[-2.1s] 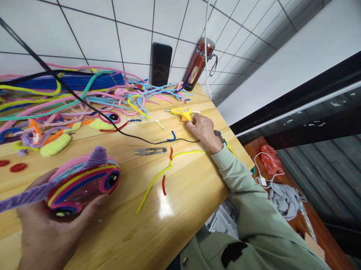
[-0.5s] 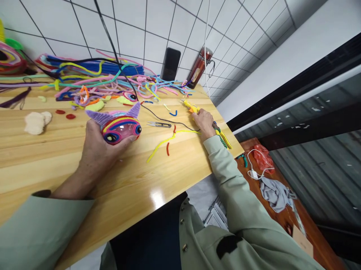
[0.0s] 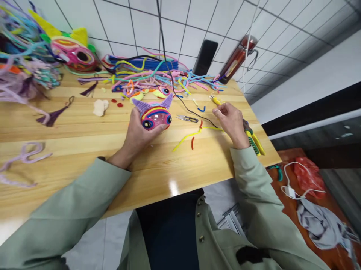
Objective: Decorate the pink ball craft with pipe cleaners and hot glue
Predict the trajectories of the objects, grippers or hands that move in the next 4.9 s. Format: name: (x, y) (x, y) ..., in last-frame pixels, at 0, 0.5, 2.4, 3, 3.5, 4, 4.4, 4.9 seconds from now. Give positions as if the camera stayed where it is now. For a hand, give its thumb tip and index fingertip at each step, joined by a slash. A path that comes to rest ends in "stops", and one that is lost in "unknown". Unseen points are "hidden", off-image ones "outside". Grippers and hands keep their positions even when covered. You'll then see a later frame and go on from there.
short red pipe cleaner piece: (192, 143) (192, 143) (191, 136) (156, 117) (156, 117) (158, 119) stops
right hand: (212, 107)/(215, 112) (188, 115)/(191, 116) (193, 135)/(192, 138) (165, 116)/(162, 118) (165, 118)/(164, 121) (165, 118)/(164, 121) (165, 118)/(164, 120) (171, 117)/(176, 113)

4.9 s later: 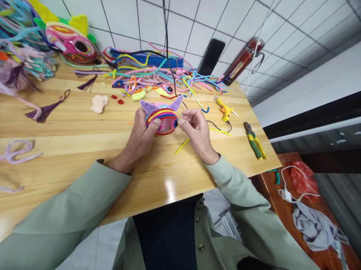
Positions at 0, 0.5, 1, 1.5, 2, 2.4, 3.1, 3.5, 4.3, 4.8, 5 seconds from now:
pink ball craft with purple ears: (162, 121) (164, 122) (163, 121) (162, 121) (162, 120) (161, 121) (163, 122) (163, 121) (163, 121) (171, 119) (160, 121)
right hand: (177, 118)/(182, 114) (167, 121)/(176, 112) (165, 121)/(173, 112) (164, 122)/(171, 113) (163, 120)/(171, 113) (162, 121)/(171, 113) (164, 121)/(171, 113) (166, 120)/(174, 115) (168, 118)/(171, 113) unknown

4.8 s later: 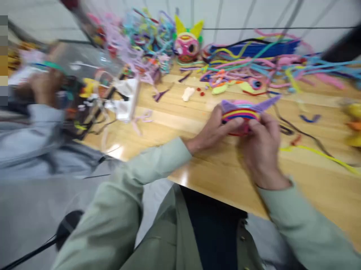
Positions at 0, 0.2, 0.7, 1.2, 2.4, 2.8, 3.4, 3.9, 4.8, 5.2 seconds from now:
pink ball craft with purple ears: (241, 119) (228, 118) (229, 119) (228, 118) (230, 119) (229, 119) (230, 120) (232, 119) (229, 121) (225, 119)
left hand: (243, 116)/(237, 106) (232, 119)/(225, 103) (233, 120)/(226, 101) (233, 117)/(220, 100) (235, 118)/(226, 100) (232, 116)/(226, 99) (232, 121)/(226, 102) (237, 124)/(226, 106) (234, 127)/(225, 107) (232, 127)/(219, 107)

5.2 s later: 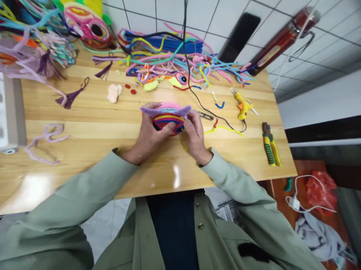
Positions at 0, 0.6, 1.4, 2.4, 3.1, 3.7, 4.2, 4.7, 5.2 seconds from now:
left hand: (175, 127)/(161, 109) (176, 122)/(162, 105) (176, 122)/(163, 104) (166, 115)/(164, 99) (176, 121)/(164, 103) stops
right hand: (185, 121)/(183, 114) (176, 119)/(182, 111) (179, 119)/(182, 111) (177, 119)/(183, 111) (179, 118)/(183, 111) (177, 119)/(183, 111) (177, 119)/(183, 110) (180, 119)/(183, 110) (184, 117)/(183, 111)

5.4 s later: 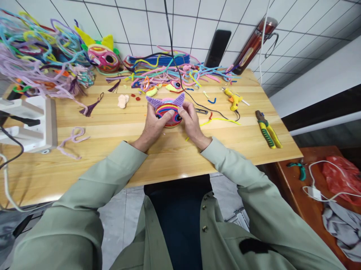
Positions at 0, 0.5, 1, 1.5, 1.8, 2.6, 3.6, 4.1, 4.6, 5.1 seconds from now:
left hand: (173, 112)/(163, 100) (173, 112)/(162, 100) (165, 106)/(163, 99) (173, 111)/(163, 100) (173, 111)/(162, 101) (173, 113)/(160, 101) (169, 110)/(160, 100) (172, 112)/(162, 105) stops
right hand: (178, 107)/(179, 105) (175, 109)/(178, 105) (176, 108)/(180, 105) (174, 109)/(178, 104) (179, 106)/(178, 104) (178, 107)/(177, 104) (183, 104)/(181, 101) (183, 113)/(179, 110) (179, 117)/(174, 112) (179, 117)/(173, 113)

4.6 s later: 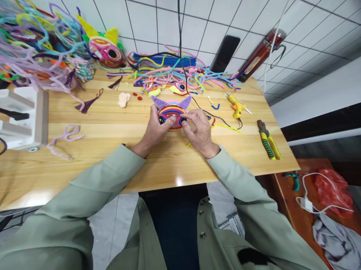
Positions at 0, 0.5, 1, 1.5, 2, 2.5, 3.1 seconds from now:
left hand: (176, 116)/(165, 109) (176, 116)/(166, 109) (175, 114)/(165, 108) (175, 114)/(163, 108) (176, 116)/(165, 105) (166, 109)/(165, 99) (174, 125)/(174, 104)
right hand: (183, 122)/(178, 117) (182, 122)/(177, 117) (181, 123)/(175, 118) (173, 126)/(178, 113) (174, 126)/(183, 107) (177, 126)/(180, 104) (175, 128)/(172, 110)

